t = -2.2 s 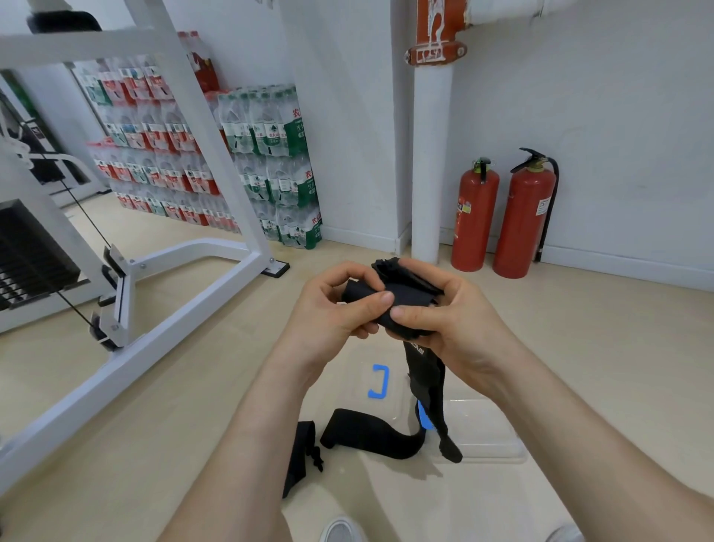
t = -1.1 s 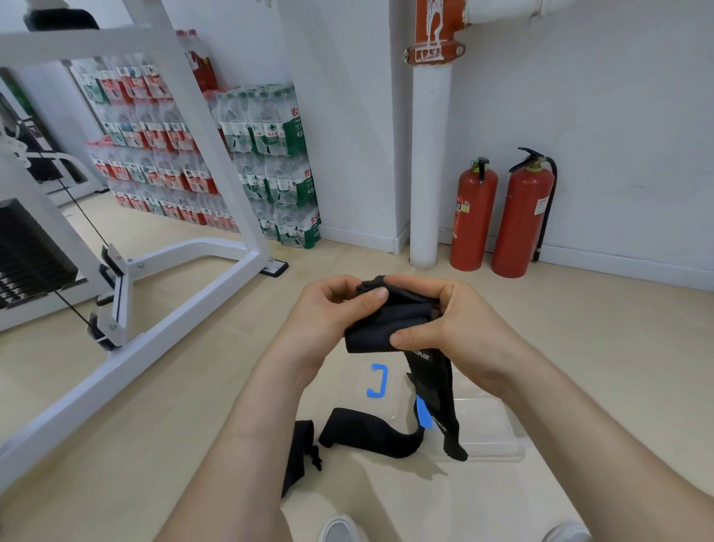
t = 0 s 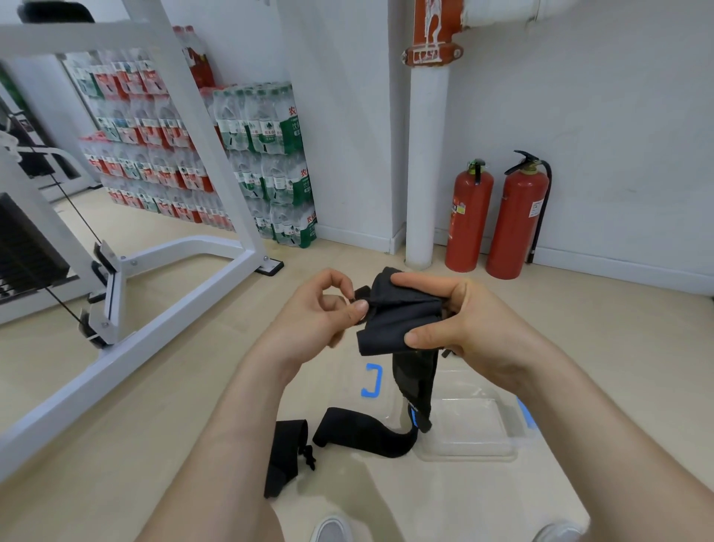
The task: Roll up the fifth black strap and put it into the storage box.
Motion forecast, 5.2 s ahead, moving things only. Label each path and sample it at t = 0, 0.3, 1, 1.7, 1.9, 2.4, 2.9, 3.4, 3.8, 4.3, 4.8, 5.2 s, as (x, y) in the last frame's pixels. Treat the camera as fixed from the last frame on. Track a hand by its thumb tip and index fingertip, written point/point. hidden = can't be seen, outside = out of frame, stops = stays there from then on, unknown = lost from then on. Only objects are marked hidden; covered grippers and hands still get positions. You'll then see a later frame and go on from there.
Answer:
black wrist strap with white logo: (399, 318) (394, 332) (386, 326) (404, 313) (407, 319) (408, 310) (403, 316) (404, 297) (410, 308) (406, 309) (407, 316) (409, 301)
left hand: (369, 300)/(354, 302) (393, 294)/(373, 314) (369, 310)/(372, 282) (392, 320)/(390, 293) (394, 327)/(394, 302) (393, 306)/(388, 294) (406, 337)/(405, 296) (389, 278)/(387, 299) (400, 293)/(404, 337) (415, 312)/(378, 292) (406, 302)/(389, 283) (405, 286)/(380, 278)
right hand: (412, 349)/(389, 286) (404, 357)/(371, 304) (397, 355)/(379, 286) (428, 272)/(400, 272) (409, 300)/(403, 278) (409, 292)/(402, 271) (413, 293)/(398, 289) (395, 289)/(401, 278) (403, 288)/(407, 255) (410, 321)/(388, 268) (409, 306)/(408, 269) (418, 294)/(406, 290)

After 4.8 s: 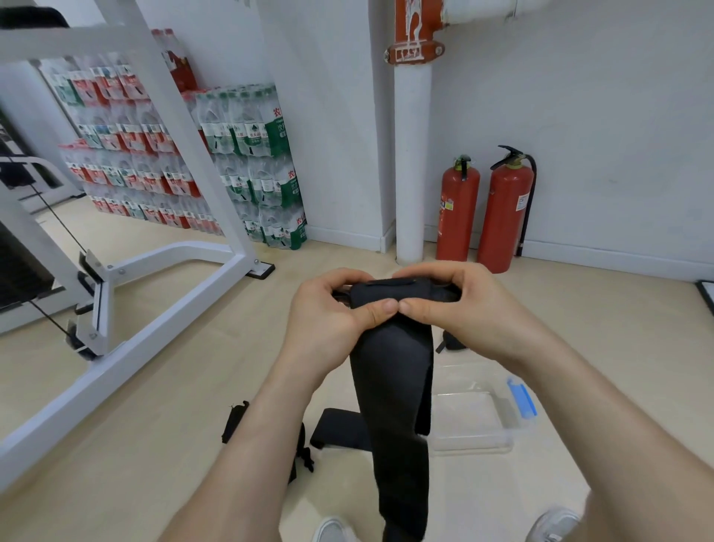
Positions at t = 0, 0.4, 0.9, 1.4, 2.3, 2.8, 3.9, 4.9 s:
black wrist strap with white logo: (395, 313) (396, 298) (390, 305) (390, 303) (385, 285) (386, 283) (400, 327) (431, 287)
left hand: (394, 299)/(376, 281) (391, 283)/(367, 276) (382, 304)/(385, 266) (396, 309)/(398, 265) (382, 275)/(368, 254) (373, 281)/(372, 253) (389, 333)/(414, 291) (411, 357)/(420, 343)
right hand: (396, 303)/(395, 266) (405, 290)/(394, 287) (395, 287)/(379, 286) (409, 270)/(383, 271) (384, 292)/(376, 282) (393, 280)/(386, 271) (405, 326)/(395, 315) (435, 280)/(429, 259)

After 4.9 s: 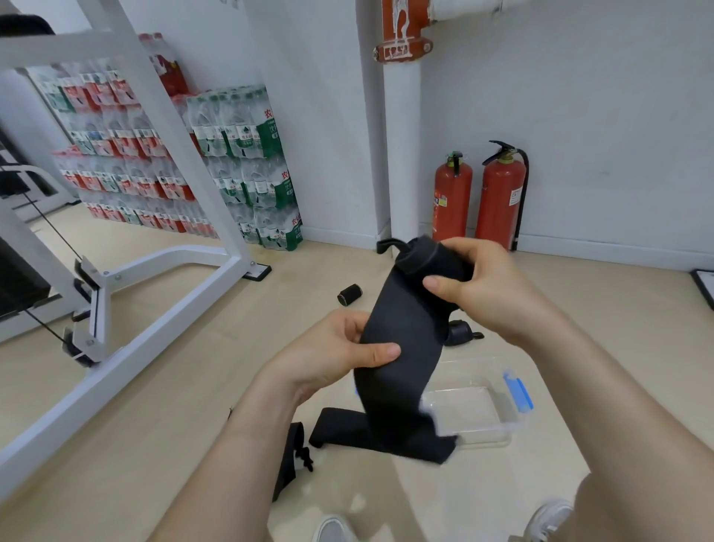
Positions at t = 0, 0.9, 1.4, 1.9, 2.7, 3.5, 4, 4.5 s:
black wrist strap with white logo: (418, 285) (422, 276) (400, 285) (379, 301) (391, 295) (386, 301) (381, 320) (399, 287)
left hand: (400, 355)/(409, 340) (387, 303)/(369, 323) (391, 315)/(397, 300) (372, 269)/(380, 283) (383, 294)/(376, 262) (387, 299)/(378, 268) (380, 316)/(378, 279) (388, 307)/(393, 309)
right hand: (422, 278)/(417, 257) (433, 267)/(419, 250) (399, 291)/(397, 246) (386, 303)/(375, 250) (396, 271)/(380, 270) (392, 270)/(383, 268) (388, 291)/(375, 289) (391, 283)/(398, 249)

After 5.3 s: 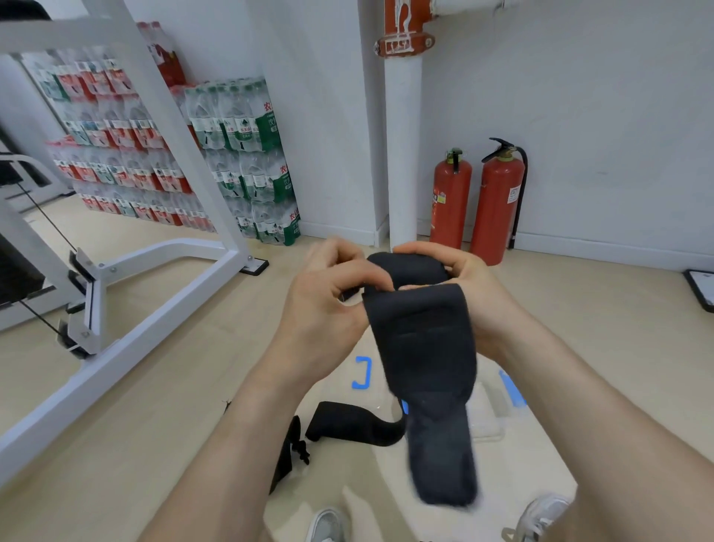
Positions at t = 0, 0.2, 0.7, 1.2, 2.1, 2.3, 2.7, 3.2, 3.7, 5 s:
black wrist strap with white logo: (413, 307) (406, 306) (398, 290) (417, 309) (375, 313) (368, 307) (374, 297) (382, 299) (368, 302) (388, 299)
left hand: (386, 295)/(393, 292) (368, 288)/(386, 280) (358, 279)/(376, 261) (360, 280)/(375, 263) (365, 301)/(375, 284) (361, 289)/(370, 276) (368, 282)/(372, 258) (392, 314)/(400, 285) (340, 275)/(363, 260) (368, 295)/(398, 285)
right hand: (403, 291)/(394, 255) (409, 288)/(401, 301) (405, 269)/(392, 278) (406, 257)/(397, 287) (395, 292)/(380, 280) (392, 308)/(371, 279) (394, 269)/(376, 291) (389, 297)/(378, 278) (382, 321)/(354, 289) (403, 309)/(378, 278)

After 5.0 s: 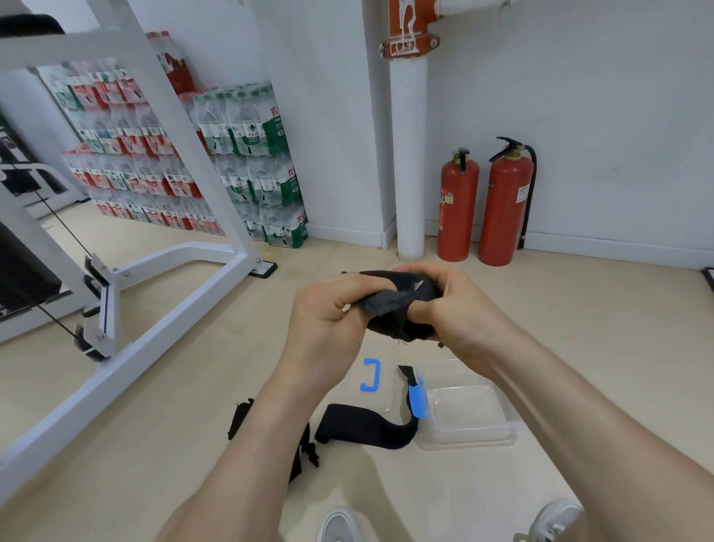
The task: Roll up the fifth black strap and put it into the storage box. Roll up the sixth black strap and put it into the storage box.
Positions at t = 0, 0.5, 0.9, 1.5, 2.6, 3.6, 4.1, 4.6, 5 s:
black wrist strap with white logo: (393, 304) (386, 302) (387, 298) (385, 298) (358, 301) (362, 340) (282, 400) stops
black wrist strap with yellow logo: (366, 426) (366, 426) (366, 426) (366, 426) (366, 426) (366, 426) (366, 426) (327, 410) (342, 429)
black wrist strap with gray lettering: (303, 448) (303, 448) (303, 448) (303, 448) (303, 448) (303, 448) (303, 448) (303, 448) (259, 419)
left hand: (373, 301)/(402, 291) (379, 290)/(386, 283) (382, 289)/(379, 274) (390, 301)/(344, 231) (352, 283)/(361, 305) (354, 346)/(336, 330) (281, 295)/(301, 292) (269, 467)/(274, 463) (299, 464)/(281, 468)
right hand: (408, 314)/(383, 283) (392, 312)/(380, 271) (392, 310)/(385, 263) (381, 269)/(378, 275) (359, 290)/(386, 301) (364, 337)/(371, 334) (371, 383)/(364, 377) (359, 440)/(364, 407) (363, 452)/(374, 443)

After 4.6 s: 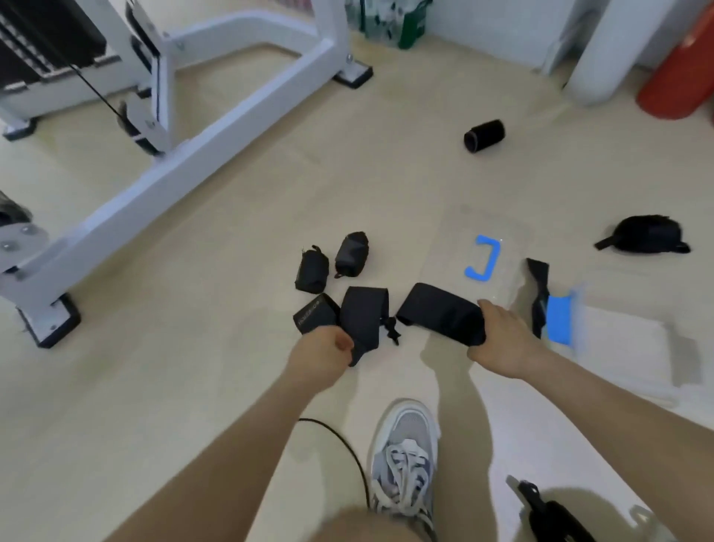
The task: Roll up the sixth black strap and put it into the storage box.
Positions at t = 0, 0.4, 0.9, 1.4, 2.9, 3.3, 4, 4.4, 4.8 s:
black wrist strap with yellow logo: (457, 318) (458, 343) (533, 348) hidden hidden hidden hidden hidden hidden
black wrist strap with gray lettering: (349, 324) (351, 322) (387, 317) hidden hidden hidden hidden hidden hidden
left hand: (348, 348)/(353, 342) (376, 344)/(354, 339) (346, 257)/(382, 238) unknown
right hand: (468, 350)/(479, 308) (458, 355)/(472, 348) (505, 310)/(513, 251) unknown

